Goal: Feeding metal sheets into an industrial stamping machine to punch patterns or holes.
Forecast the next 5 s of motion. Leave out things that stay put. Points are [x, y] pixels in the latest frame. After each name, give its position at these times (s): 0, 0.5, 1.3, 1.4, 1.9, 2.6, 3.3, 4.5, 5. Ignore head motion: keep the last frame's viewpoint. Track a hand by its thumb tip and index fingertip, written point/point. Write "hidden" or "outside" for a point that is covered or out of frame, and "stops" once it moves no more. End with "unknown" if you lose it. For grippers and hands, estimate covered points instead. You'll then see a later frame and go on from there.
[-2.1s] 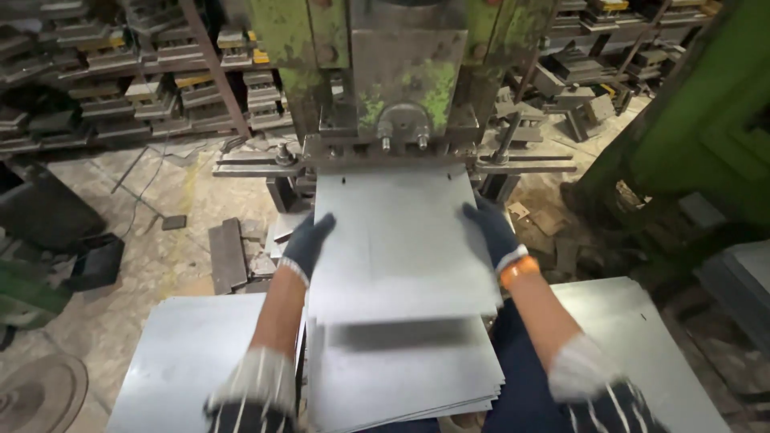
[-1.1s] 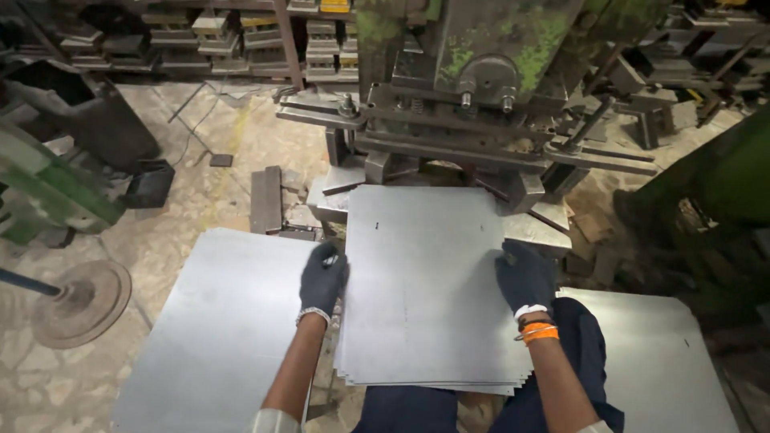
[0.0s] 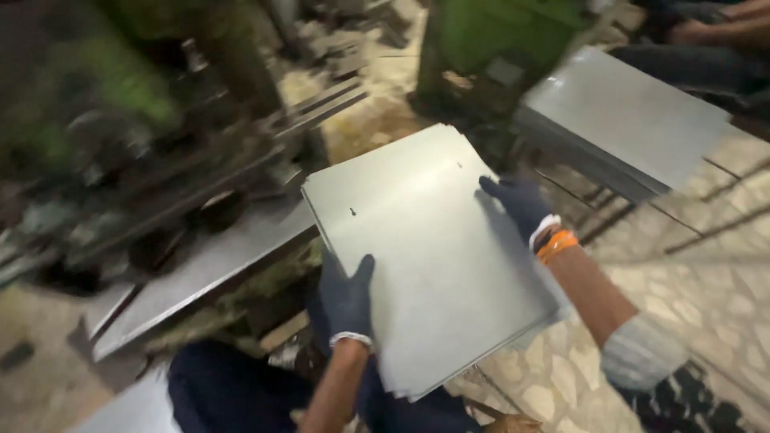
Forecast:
grey metal sheet: [427, 253] [478, 227] [475, 225] [480, 223] [491, 243] [492, 238] [492, 242] [455, 256] [455, 256]
stack of metal sheets: [430, 260] [480, 227] [486, 222] [491, 220] [502, 237] [499, 234] [499, 238] hidden hidden
left hand: [377, 249]/[334, 244] [451, 274]/[421, 265] [410, 235]/[390, 190] [409, 237]/[389, 195] [435, 244]/[402, 211] [442, 231]/[408, 203] [457, 240]/[406, 238] outside outside
right hand: [477, 176]/[501, 184] [501, 227]/[528, 202] [513, 213]/[533, 196] [515, 209]/[533, 198] [516, 230]/[541, 216] [517, 232]/[540, 210] [520, 228]/[550, 212] outside outside

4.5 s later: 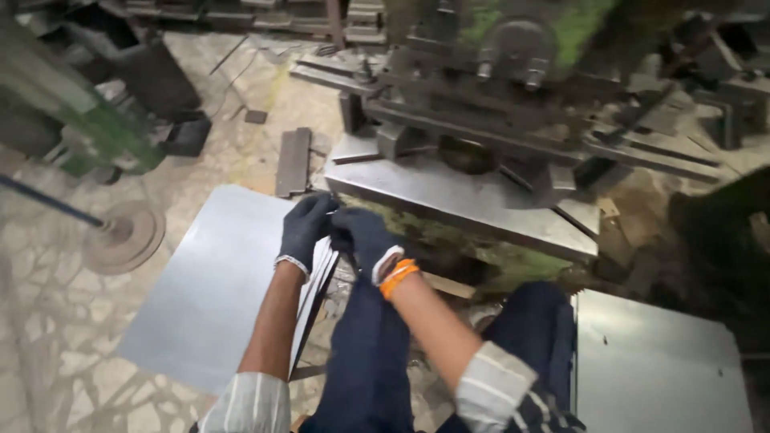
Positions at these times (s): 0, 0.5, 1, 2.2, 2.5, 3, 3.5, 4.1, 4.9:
grey metal sheet: [217, 289] [217, 289] [245, 285] [502, 211] [506, 177] [508, 175] [504, 169] [498, 173] [494, 182]
left hand: [330, 196]/[328, 197] [146, 167]/[130, 164] [331, 255]/[302, 238] [414, 179]/[411, 176] [414, 158]/[414, 153] [439, 148]/[419, 147] [438, 141]/[421, 140] [439, 140]/[422, 140] [439, 132]/[420, 137]
right hand: [336, 217]/[340, 214] [355, 281]/[356, 288] [352, 260]/[372, 263] [574, 228]/[595, 212] [584, 195]/[596, 190] [572, 161]/[587, 155] [574, 157]/[583, 153] stops

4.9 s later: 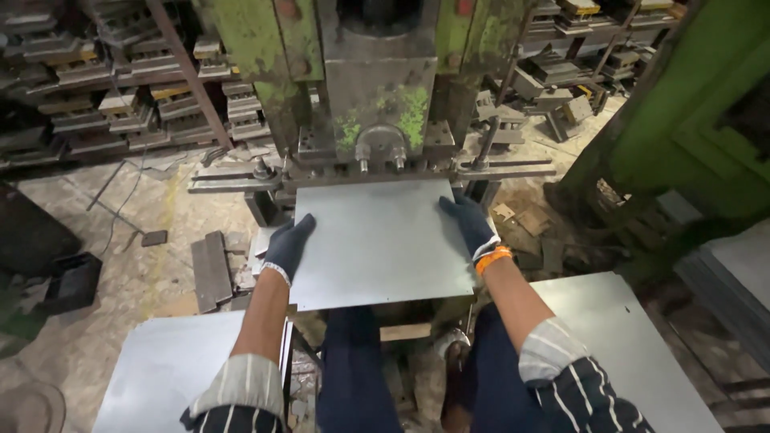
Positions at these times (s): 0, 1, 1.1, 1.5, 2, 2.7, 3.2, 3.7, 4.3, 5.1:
grey metal sheet: [379, 243] [355, 340] [361, 337] stops
grey metal sheet: [178, 375] [178, 375] [178, 375] outside [163, 417] [355, 295] [376, 256] [374, 247] [377, 237] [378, 238]
left hand: [317, 214]/[303, 220] [227, 319]/[224, 311] [185, 320]/[178, 314] [114, 401]/[67, 404] [156, 380]/[138, 377] [292, 294]/[275, 293] [306, 255]/[295, 246] [302, 244]/[299, 236] [321, 221]/[312, 222] [322, 214]/[311, 221]
right hand: [435, 200]/[441, 192] [332, 304]/[334, 287] [272, 332]/[274, 319] [267, 389]/[250, 379] [207, 376]/[205, 366] [429, 289]/[436, 266] [442, 236]/[450, 219] [445, 226]/[454, 211] [432, 202]/[444, 197] [441, 200]/[448, 195]

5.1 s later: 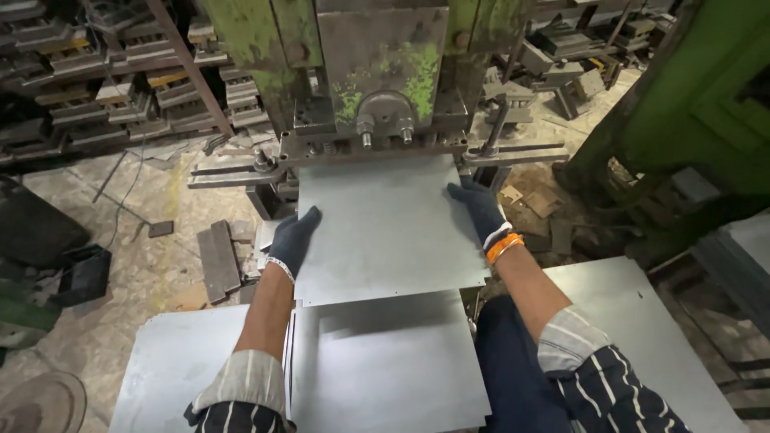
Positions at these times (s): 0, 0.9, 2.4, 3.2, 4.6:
grey metal sheet: [385, 229] [384, 230] [381, 339] stops
grey metal sheet: [186, 370] [186, 370] [186, 370] [183, 410] [386, 221]
left hand: [326, 206]/[315, 213] [323, 203]/[308, 212] [287, 305]/[280, 298] [226, 369]/[195, 365] [322, 214]/[315, 213]
right hand: [450, 187]/[458, 180] [443, 183]/[451, 178] [378, 294]/[379, 269] [277, 380]/[267, 375] [433, 188]/[442, 180]

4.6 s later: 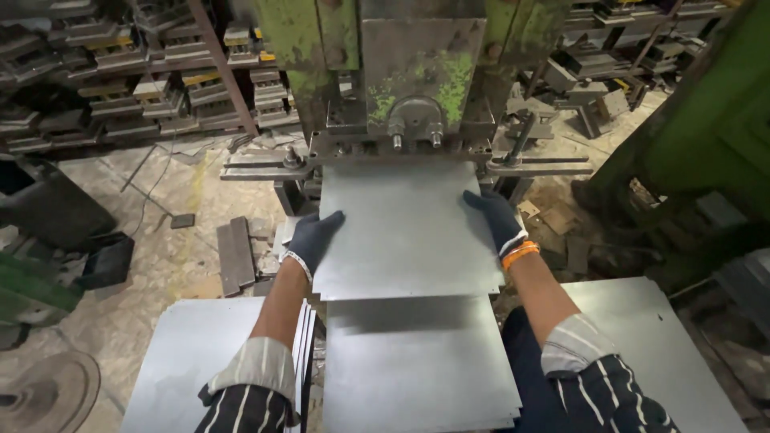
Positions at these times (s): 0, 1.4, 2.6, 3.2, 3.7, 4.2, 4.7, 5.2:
grey metal sheet: [405, 229] [398, 224] [393, 320] [406, 311] stops
grey metal sheet: [202, 364] [202, 364] [202, 364] [202, 364] [188, 406] [238, 335] [388, 271] [404, 224]
left hand: [343, 217]/[334, 216] [336, 205]/[324, 216] [325, 320]/[313, 303] [176, 291]/[163, 280] [233, 360]/[203, 360] [194, 343]/[189, 344] [335, 276]/[324, 269] [349, 213]/[331, 217]
right hand: [455, 199]/[465, 191] [456, 192]/[462, 189] [448, 273]/[459, 265] [275, 328]/[286, 323] [304, 336]/[306, 340] [305, 261]/[316, 257] [457, 259]/[474, 232] [457, 199]/[472, 191]

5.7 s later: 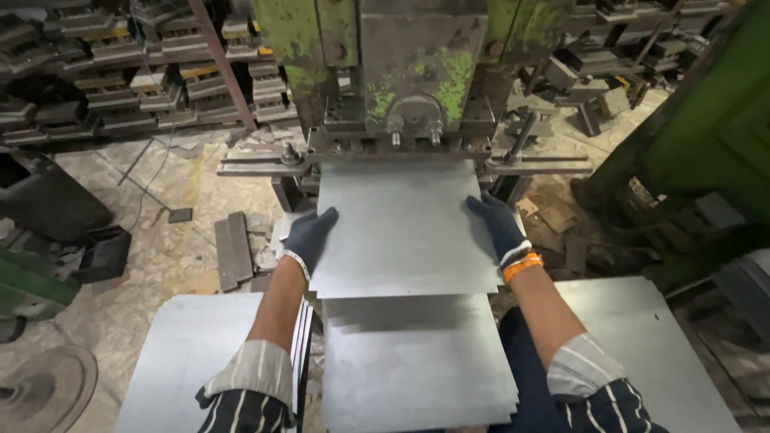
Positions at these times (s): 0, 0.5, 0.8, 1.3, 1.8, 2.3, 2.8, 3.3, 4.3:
grey metal sheet: [401, 226] [399, 226] [399, 226] [395, 235] [395, 301] [379, 335] stops
grey metal sheet: [202, 361] [202, 361] [202, 361] [202, 361] [202, 361] [202, 361] [216, 411] [203, 409] [401, 274]
left hand: [340, 213]/[325, 216] [333, 212]/[326, 214] [328, 208]/[324, 216] [330, 208]/[322, 214] [326, 306]/[315, 278] [272, 314]/[261, 300] [142, 312]/[126, 299] [237, 366]/[200, 356] [342, 257]/[333, 250]
right hand: [462, 201]/[471, 194] [460, 201]/[469, 195] [462, 200]/[469, 195] [453, 203]/[463, 195] [470, 272]/[470, 261] [453, 254]/[457, 257] [291, 350]/[278, 341] [277, 376]/[283, 388] [469, 261]/[479, 241]

